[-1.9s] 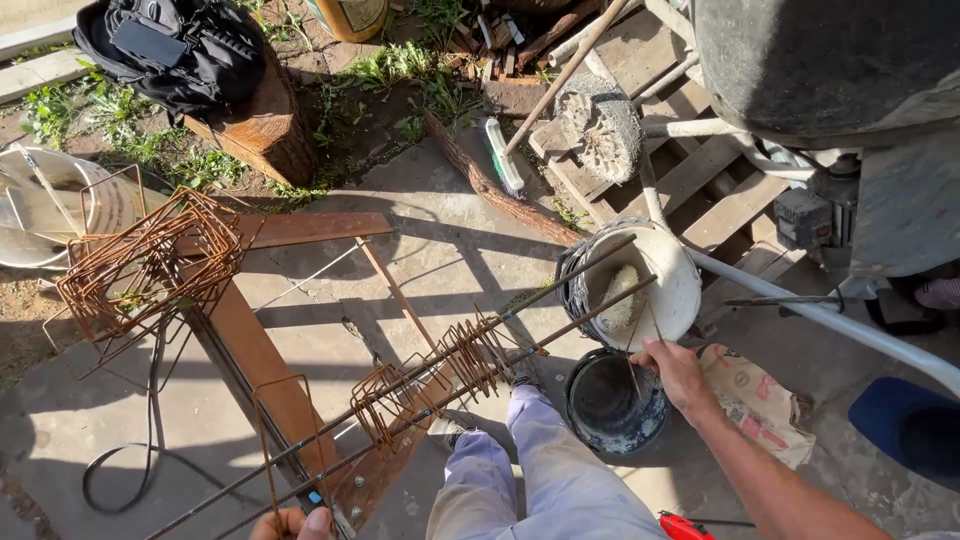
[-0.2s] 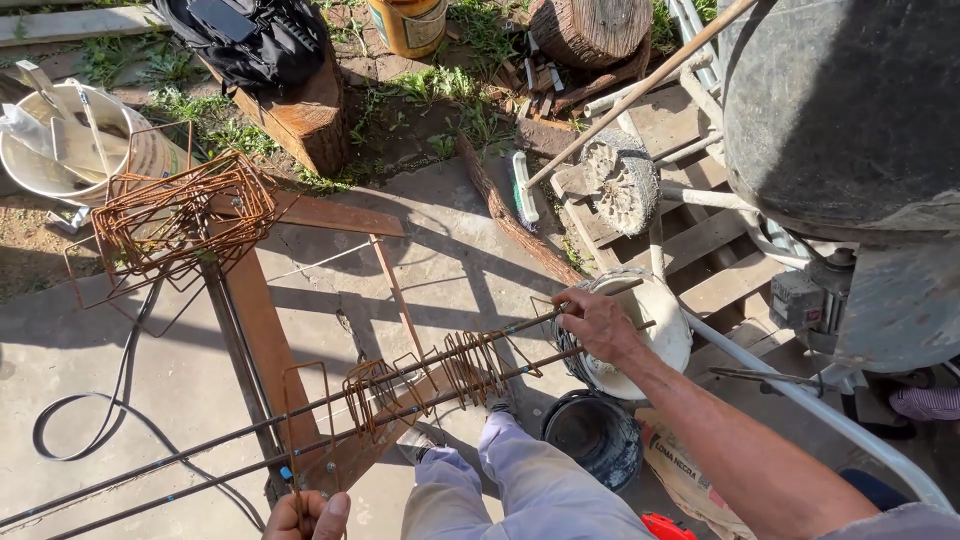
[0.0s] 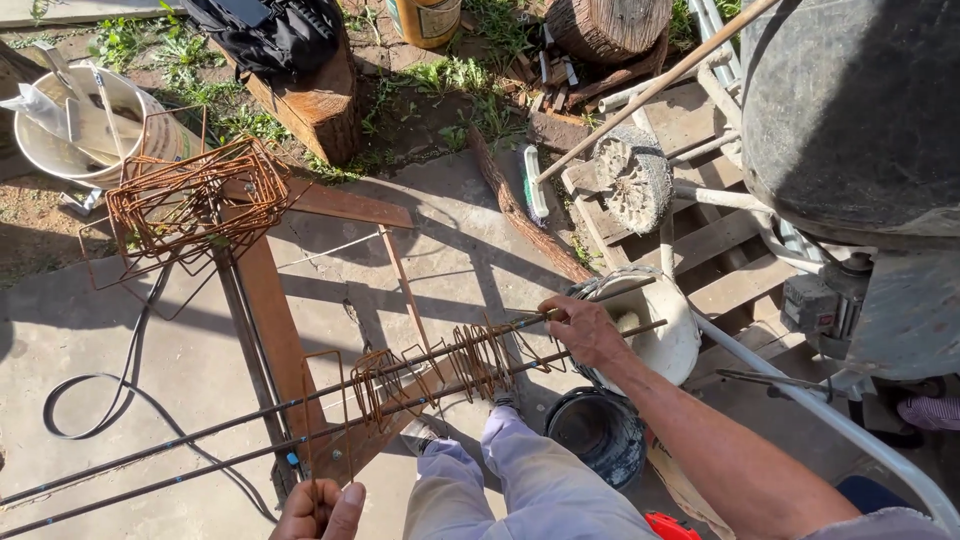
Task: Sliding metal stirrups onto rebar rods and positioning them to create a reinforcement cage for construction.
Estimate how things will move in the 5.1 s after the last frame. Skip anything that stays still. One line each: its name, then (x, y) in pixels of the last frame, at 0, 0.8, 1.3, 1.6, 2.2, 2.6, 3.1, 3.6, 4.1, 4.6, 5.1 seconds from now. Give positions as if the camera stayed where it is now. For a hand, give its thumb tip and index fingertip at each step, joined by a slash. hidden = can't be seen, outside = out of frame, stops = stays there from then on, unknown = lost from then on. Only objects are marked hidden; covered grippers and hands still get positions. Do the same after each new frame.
rectangular rusty wire stirrup: (327, 415) (460, 346) (525, 320) (616, 316) (693, 288) (630, 301) (589, 330) (597, 328) (562, 329) (543, 325) (559, 334)
bunch of rusty wire stirrups: (384, 390) (384, 390) (384, 390) (384, 390) (384, 390) (384, 390) (384, 390) (392, 390) (397, 385) (403, 384) (417, 378)
left hand: (363, 486)/(349, 505) (416, 396)/(437, 419) (522, 378)/(528, 394) (594, 386)/(595, 401) (453, 451)/(460, 455) (440, 459)/(448, 464) (375, 453)/(372, 444) (378, 391)/(380, 393) (391, 391)/(390, 394) (398, 388)/(393, 387) (422, 382)/(421, 380)
right hand: (549, 325)/(542, 312) (493, 449)/(486, 451) (605, 422)/(593, 373) (639, 417)/(634, 385) (711, 316)/(716, 295) (649, 309)/(653, 296) (591, 334)/(602, 321) (601, 338)/(608, 322) (566, 340)/(565, 327) (540, 349)/(545, 340) (506, 359)/(510, 357)

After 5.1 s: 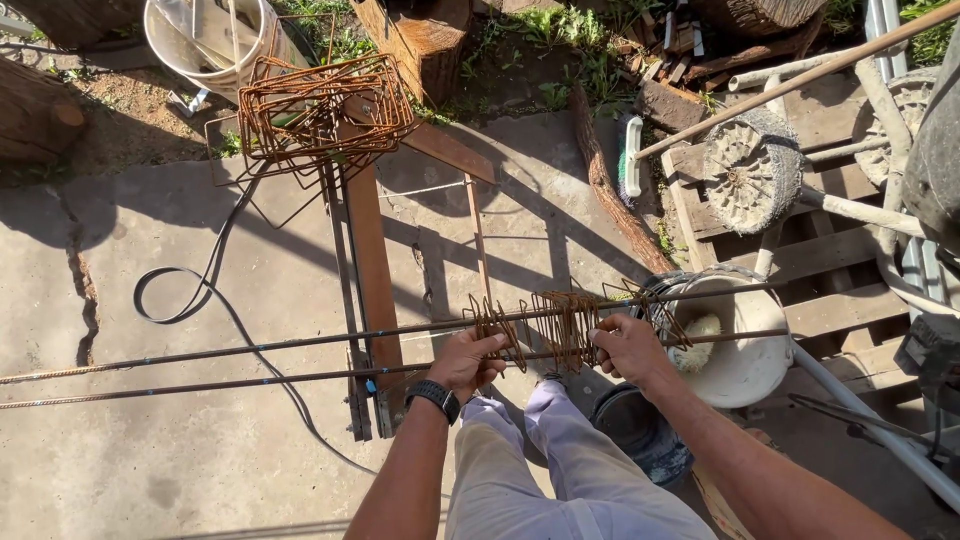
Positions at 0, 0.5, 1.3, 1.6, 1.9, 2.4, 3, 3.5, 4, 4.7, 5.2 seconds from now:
bunch of rusty wire stirrups: (498, 333) (514, 328) (518, 327) (511, 329) (514, 327) (514, 322) (513, 316) (498, 311) (501, 311) (519, 314) (518, 319)
bunch of rusty wire stirrups: (567, 330) (564, 329) (568, 329) (566, 329) (563, 329) (558, 328) (541, 332) (544, 327) (541, 327) (547, 347) (547, 347)
left hand: (504, 338)/(500, 336) (523, 335)/(515, 336) (524, 335)/(516, 337) (515, 338)/(503, 343) (513, 341)/(497, 352) (535, 347)/(492, 361) (533, 350)/(523, 354) (529, 355)/(519, 357) (528, 357)/(532, 345) (530, 348)/(529, 341) (530, 344)/(526, 340)
right hand: (598, 333)/(598, 331) (591, 328)/(599, 321) (626, 332)/(632, 318) (610, 337)/(612, 321) (599, 333)/(593, 321) (589, 334)/(588, 322) (552, 348)/(544, 340) (555, 351)/(549, 337) (546, 347)/(539, 335) (760, 339)/(739, 347) (762, 303)/(743, 293)

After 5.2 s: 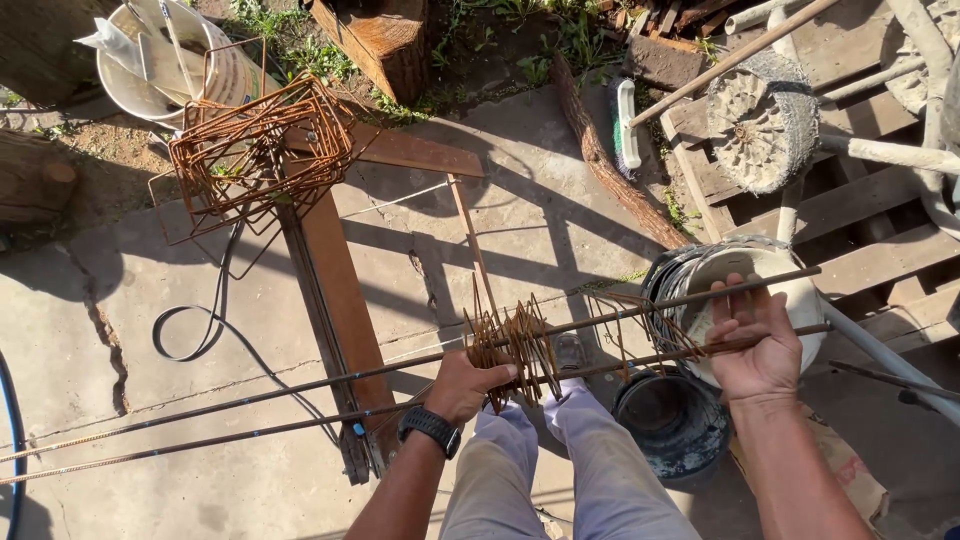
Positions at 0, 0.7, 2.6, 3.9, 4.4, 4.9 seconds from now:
bunch of rusty wire stirrups: (489, 354) (459, 397) (164, 465) (156, 463) stops
bunch of rusty wire stirrups: (533, 348) (533, 348) (533, 348) (548, 398) (549, 401) (428, 427)
long rebar rod: (355, 415) (354, 448) hidden (357, 467) (353, 468) (340, 479)
long rebar rod: (345, 378) (343, 405) hidden (350, 429) (346, 427) (329, 435)
left hand: (513, 372)/(509, 367) (486, 419)/(485, 422) (165, 474)/(151, 474) (573, 421)/(553, 418) (574, 415)/(554, 417) (410, 463)/(408, 462)
right hand: (773, 293)/(751, 281) (826, 321)/(806, 314) unknown

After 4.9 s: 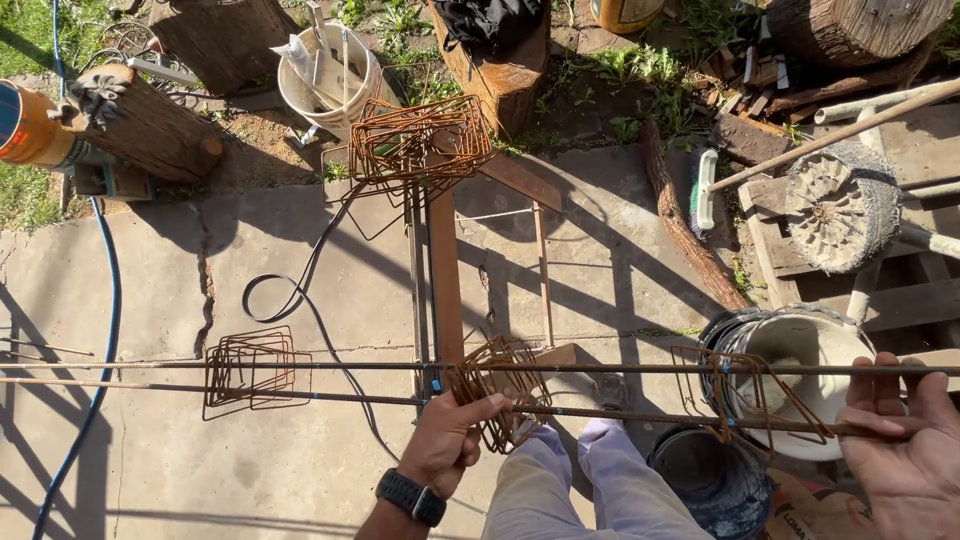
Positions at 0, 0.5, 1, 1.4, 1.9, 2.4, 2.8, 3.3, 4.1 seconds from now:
rectangular rusty wire stirrup: (792, 402) (792, 402) (792, 402) (792, 402) (792, 402) (792, 402) (792, 402) (762, 370) (800, 353)
bunch of rusty wire stirrups: (501, 390) (351, 408) (329, 406) (325, 405) (311, 400) (305, 395) (325, 392) (342, 379) (345, 381)
long rebar rod: (435, 402) (432, 407) (434, 392) (430, 386) (434, 382) stops
long rebar rod: (432, 366) (431, 372) (433, 360) (429, 357) (431, 355) (429, 350) stops
left hand: (498, 398)/(494, 400) (316, 426)/(316, 423) (282, 434)/(284, 429) (286, 423)/(283, 419) (286, 409)/(281, 401) (294, 410)/(290, 403) (303, 400)/(302, 397) (320, 393)/(324, 398) (332, 391)/(327, 390)
right hand: (931, 374)/(897, 365) (902, 374)/(880, 367) (872, 354)/(845, 348) (886, 343)/(865, 337) (859, 335)/(836, 331) (848, 345)/(819, 345) (871, 363)/(828, 363) (735, 396)/(736, 396) (617, 378)/(620, 387)

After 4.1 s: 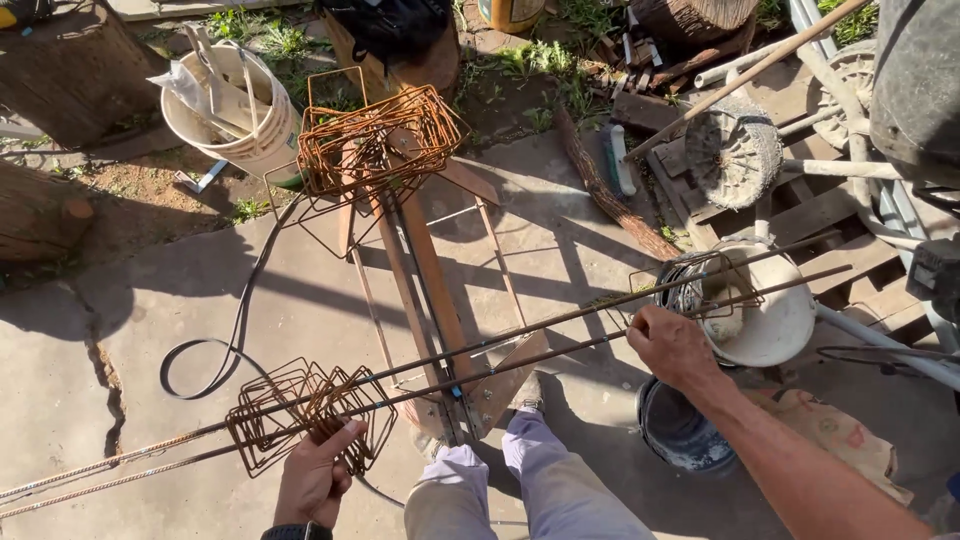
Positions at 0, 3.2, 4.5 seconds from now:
bunch of rusty wire stirrups: (345, 418) hidden (338, 399)
right hand: (635, 329)/(639, 336) (686, 281)/(704, 270) (356, 433)/(364, 431)

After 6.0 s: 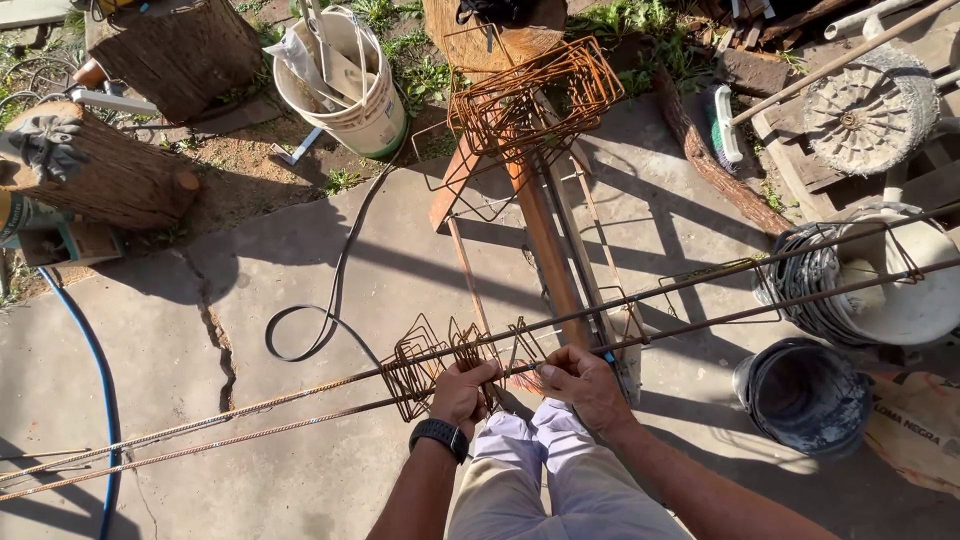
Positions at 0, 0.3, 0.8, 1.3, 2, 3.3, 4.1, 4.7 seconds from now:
bunch of rusty wire stirrups: (415, 369) (415, 369) (415, 369) (415, 369) (415, 369) (415, 369) (424, 353) (290, 402)
bunch of rusty wire stirrups: (473, 361) (476, 358) (477, 356) (477, 355) (475, 341) (466, 339) (465, 348) (465, 348)
left hand: (496, 363)/(487, 364) (502, 362)/(493, 361) (502, 360)/(494, 362) (504, 362)/(497, 364) (485, 370)/(481, 376) (487, 371)/(475, 372) (421, 374)/(405, 376) (284, 421)/(274, 424)
right hand: (542, 364)/(542, 365) (550, 344)/(551, 343) (553, 345)/(556, 345) (554, 340)/(555, 340) (557, 346)/(559, 345) stops

